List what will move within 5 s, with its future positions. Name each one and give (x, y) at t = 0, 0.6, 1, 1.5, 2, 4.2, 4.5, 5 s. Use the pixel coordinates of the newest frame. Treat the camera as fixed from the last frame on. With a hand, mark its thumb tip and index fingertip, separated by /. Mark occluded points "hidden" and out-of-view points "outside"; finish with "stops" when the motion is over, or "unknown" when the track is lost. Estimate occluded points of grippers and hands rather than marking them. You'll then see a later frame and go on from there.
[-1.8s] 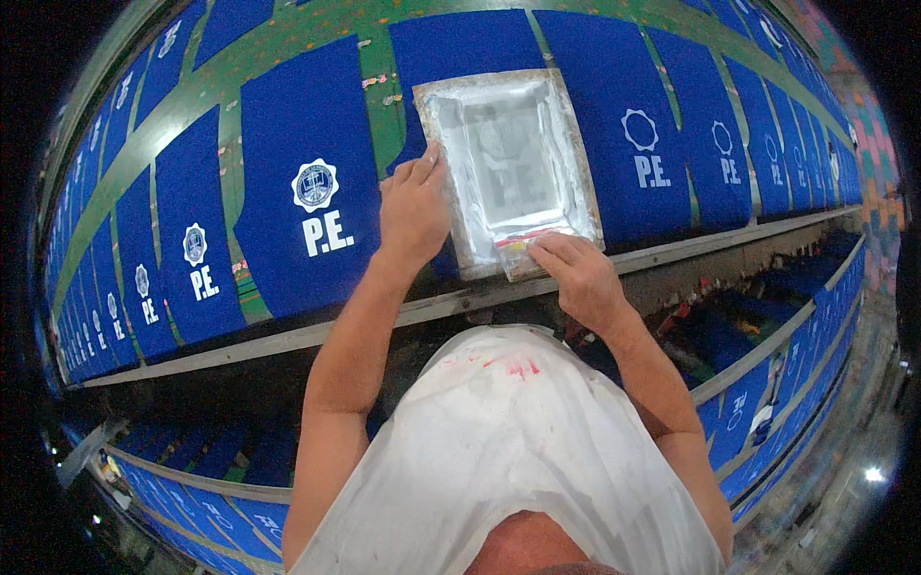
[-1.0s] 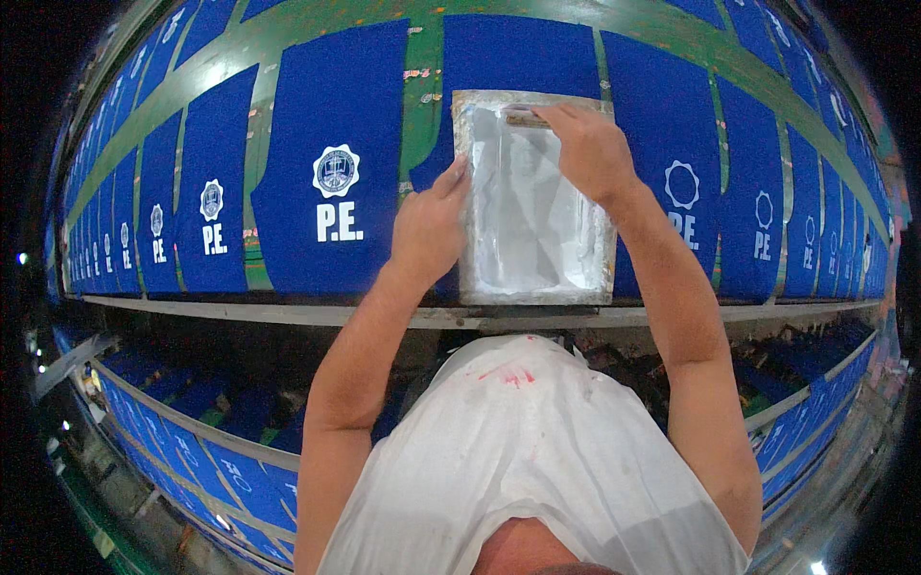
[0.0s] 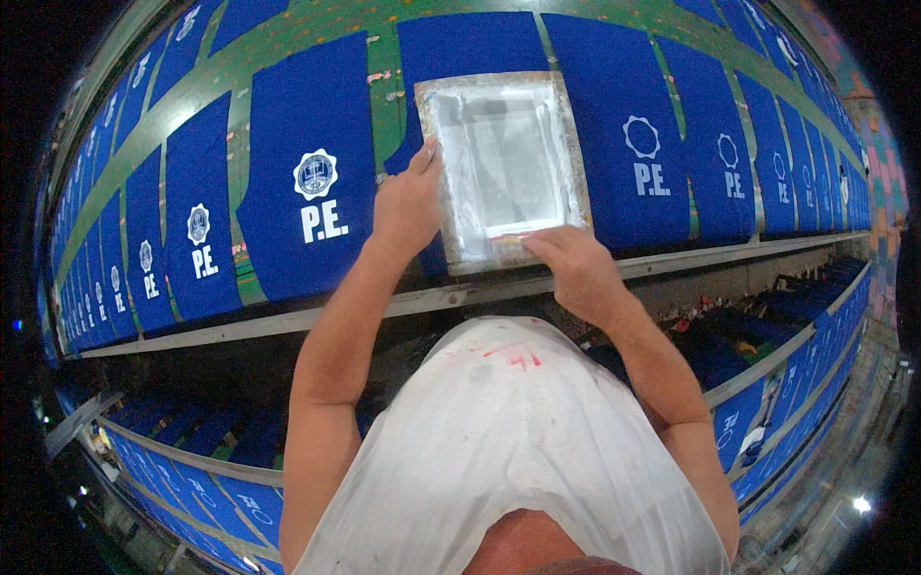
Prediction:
small ink-stained squeegee: (524, 246) (501, 117) (501, 144) (515, 189) (514, 192) (523, 262) stops
left hand: (428, 193)/(435, 158) (430, 194)/(438, 159) (430, 194)/(437, 163) (430, 194)/(441, 160) (434, 191)/(438, 165) (448, 224)/(431, 191) (449, 228)/(450, 209) (451, 229)/(459, 222)
right hand: (553, 263)/(530, 243) (525, 129)/(499, 112) (524, 154)/(499, 142) (546, 189)/(519, 180) (544, 201)/(516, 191) (510, 20)/(483, 44) (513, 15)/(482, 40) (622, 138)/(598, 140)

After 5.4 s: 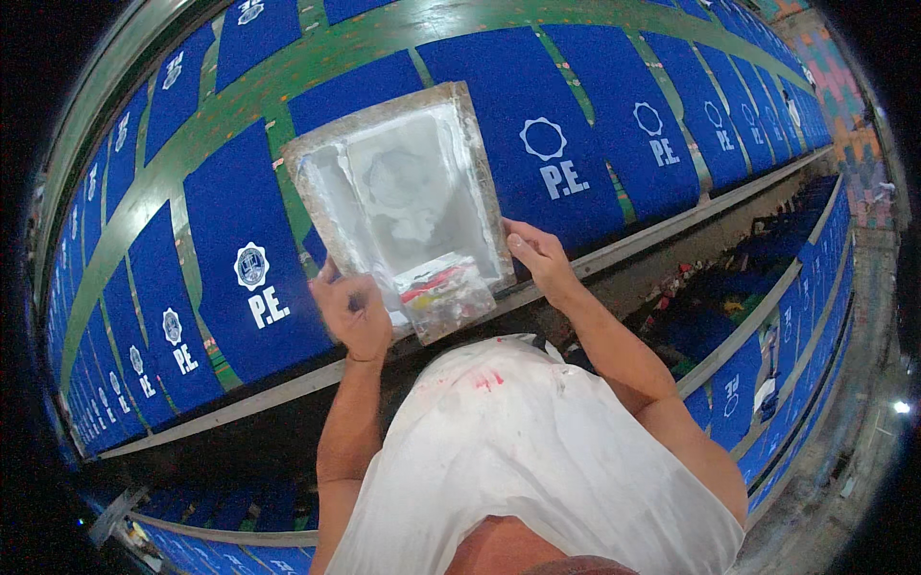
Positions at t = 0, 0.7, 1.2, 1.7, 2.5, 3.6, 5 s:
rectangular screen-printing frame: (406, 206) (548, 164) (545, 165) (542, 169) (540, 170) (548, 169) (549, 168)
small ink-stained squeegee: (446, 300) (579, 252) (577, 246) (575, 244) (572, 224) (547, 168) (576, 225)
left hand: (368, 281)/(366, 279) (516, 230)/(522, 226) (513, 219)/(509, 220) (508, 217)/(502, 221) (510, 214)/(495, 200) (518, 222)/(503, 185) (516, 205)/(499, 179)
right hand: (509, 238)/(496, 221) (637, 204)/(621, 185) (629, 200)/(617, 181) (622, 203)/(615, 181) (603, 226)/(584, 215) (576, 179)/(553, 162) (613, 227)/(591, 214)

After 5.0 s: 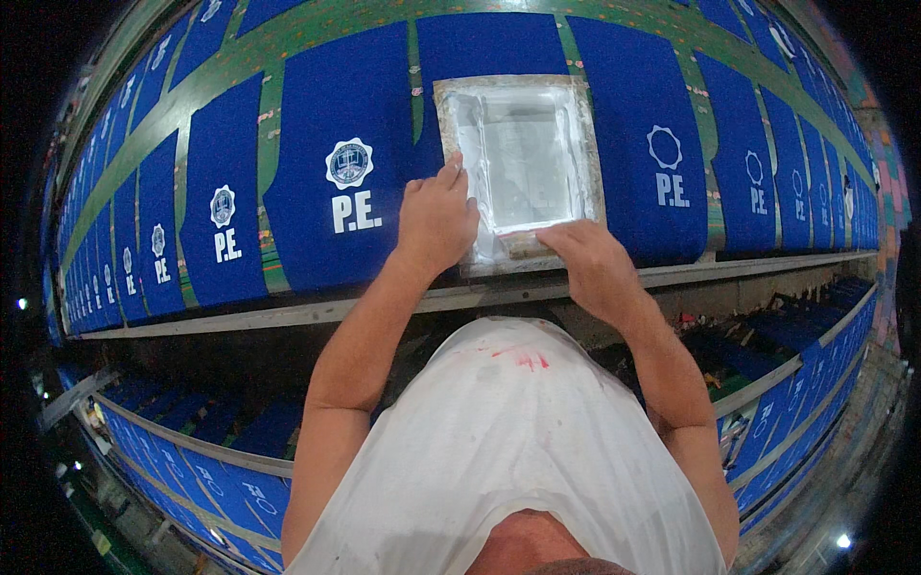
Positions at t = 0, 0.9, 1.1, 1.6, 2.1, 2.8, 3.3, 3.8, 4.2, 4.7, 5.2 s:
small ink-stained squeegee: (532, 243) (515, 112) (522, 173) (534, 172) (531, 206) (519, 109) (532, 244) (532, 261) stops
left hand: (470, 205)/(461, 173) (469, 209)/(461, 181) (469, 210)/(463, 182) (467, 207)/(462, 179) (469, 208)/(462, 184) (464, 203)/(461, 177) (464, 200)/(445, 166) (460, 216)/(439, 179) (461, 218)/(459, 191) (462, 225)/(466, 219) (463, 217)/(464, 215)
right hand: (569, 258)/(545, 236) (542, 116)/(516, 101) (552, 184)/(526, 168) (565, 172)/(539, 159) (559, 215)/(534, 204) (549, 115)/(520, 99) (557, 259)/(533, 242) (566, 119)/(551, 85) (538, 18)/(506, 44) (566, 21)/(529, 34) (601, 227)/(596, 200)

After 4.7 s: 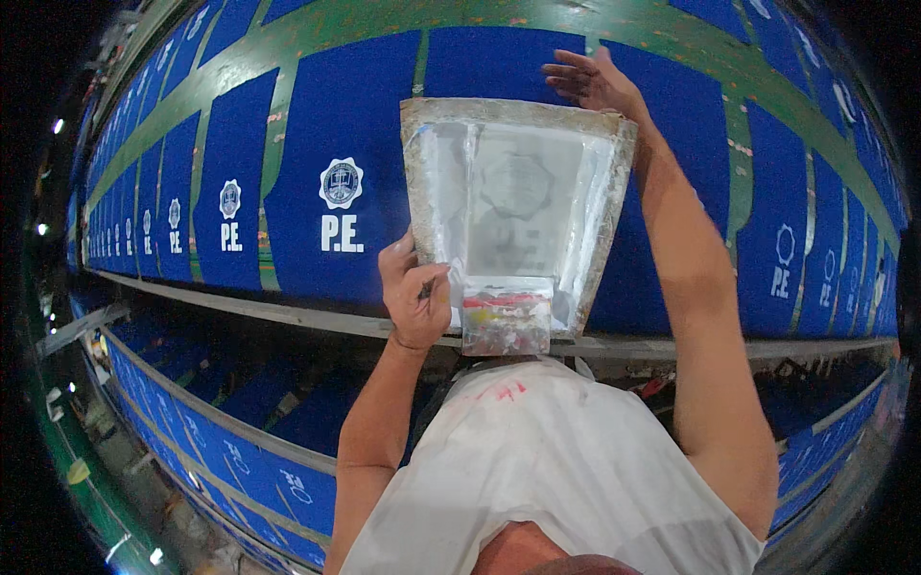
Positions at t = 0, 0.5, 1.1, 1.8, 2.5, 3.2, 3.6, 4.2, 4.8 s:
rectangular screen-printing frame: (514, 213) (512, 211) (660, 231) (666, 233) (661, 234) (668, 234) (669, 235) stops
small ink-stained squeegee: (507, 319) (507, 318) (645, 330) (661, 320) (675, 322) (674, 307) (672, 302) (681, 199) (677, 220)
left hand: (441, 266)/(442, 264) (442, 259)/(440, 259) (600, 274)/(604, 269) (612, 261)/(609, 261) (612, 258)/(606, 258) (625, 234)/(605, 190) (621, 234)/(605, 190) (617, 245)/(618, 201) (619, 236)/(623, 205)
right hand: (596, 45)/(555, 54) (591, 290)/(595, 256) (713, 308)/(716, 279) (714, 303)/(717, 275) (702, 336)/(714, 309) (699, 321)/(686, 304) (686, 323)/(678, 303) (695, 216)/(680, 192) (693, 239)/(678, 216)

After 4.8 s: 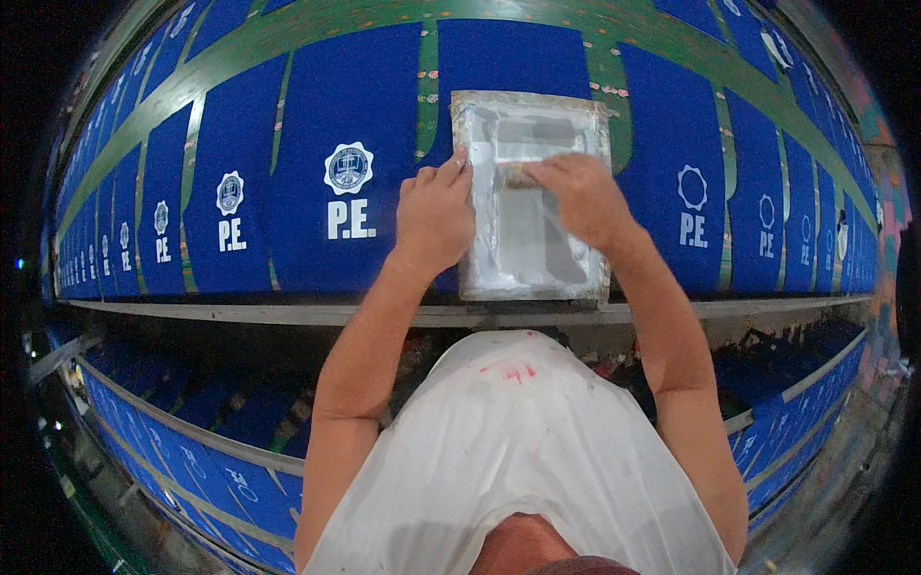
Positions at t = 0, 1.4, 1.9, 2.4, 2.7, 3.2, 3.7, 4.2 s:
small ink-stained squeegee: (531, 174) (532, 136) (512, 142) (551, 212) (542, 120) (535, 259) (537, 110) (535, 270)
left hand: (465, 201)/(468, 170) (458, 197)/(467, 168) (455, 201)/(467, 171) (454, 200)/(465, 170) (451, 200)/(466, 167) (454, 198)/(467, 169) (454, 191)/(464, 169) (452, 158)/(464, 129)
right hand: (554, 191)/(530, 169) (558, 153)/(537, 130) (541, 147)/(517, 134) (552, 213)/(542, 215) (568, 125)/(549, 114) (564, 275)/(541, 256) (562, 123)/(539, 106) (566, 283)/(540, 266)

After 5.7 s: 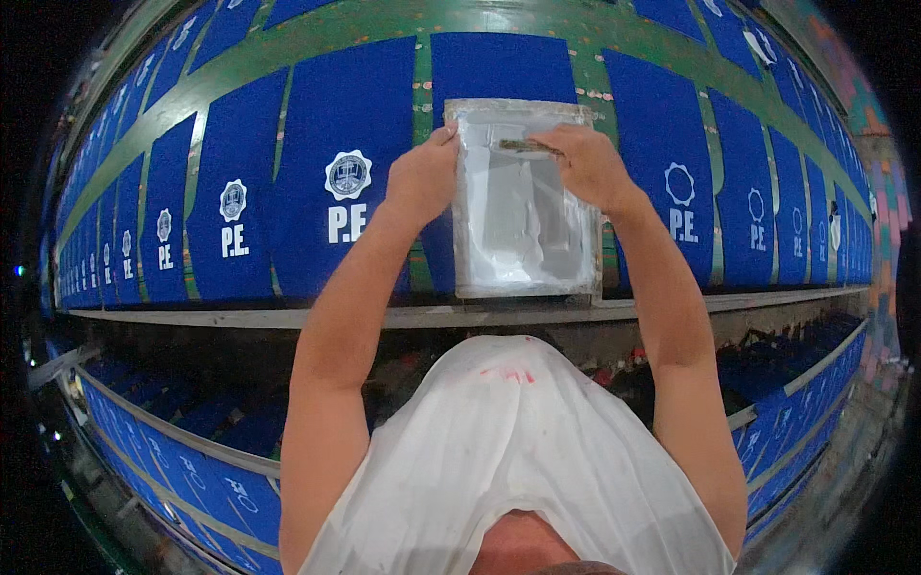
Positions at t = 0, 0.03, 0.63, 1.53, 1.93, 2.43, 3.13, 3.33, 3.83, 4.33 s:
rectangular screen-printing frame: (524, 198) (523, 199) (522, 194) (520, 193) (525, 187) (525, 178) (677, 204) (674, 203) (668, 206) (661, 205)
small ink-stained squeegee: (530, 147) (529, 155) (528, 274) (526, 281) (529, 284) (527, 282) (679, 286) (678, 283) (674, 278) (685, 276)
left hand: (446, 159)/(456, 139) (446, 157)/(454, 139) (450, 186)/(450, 154) (461, 235)/(461, 213) (463, 238)/(465, 226) (457, 221)/(458, 206) (644, 239)/(652, 233) (641, 233)/(645, 229) (631, 230)/(629, 226) (626, 229)/(620, 228)
right hand: (557, 150)/(534, 134) (557, 159)/(534, 143) (547, 302)/(532, 279) (560, 49)/(530, 68) (623, 70)/(583, 72) (609, 245)/(595, 225) (729, 265)/(715, 247) (722, 263)/(710, 248) (714, 262)/(710, 241) (695, 294)/(691, 275)

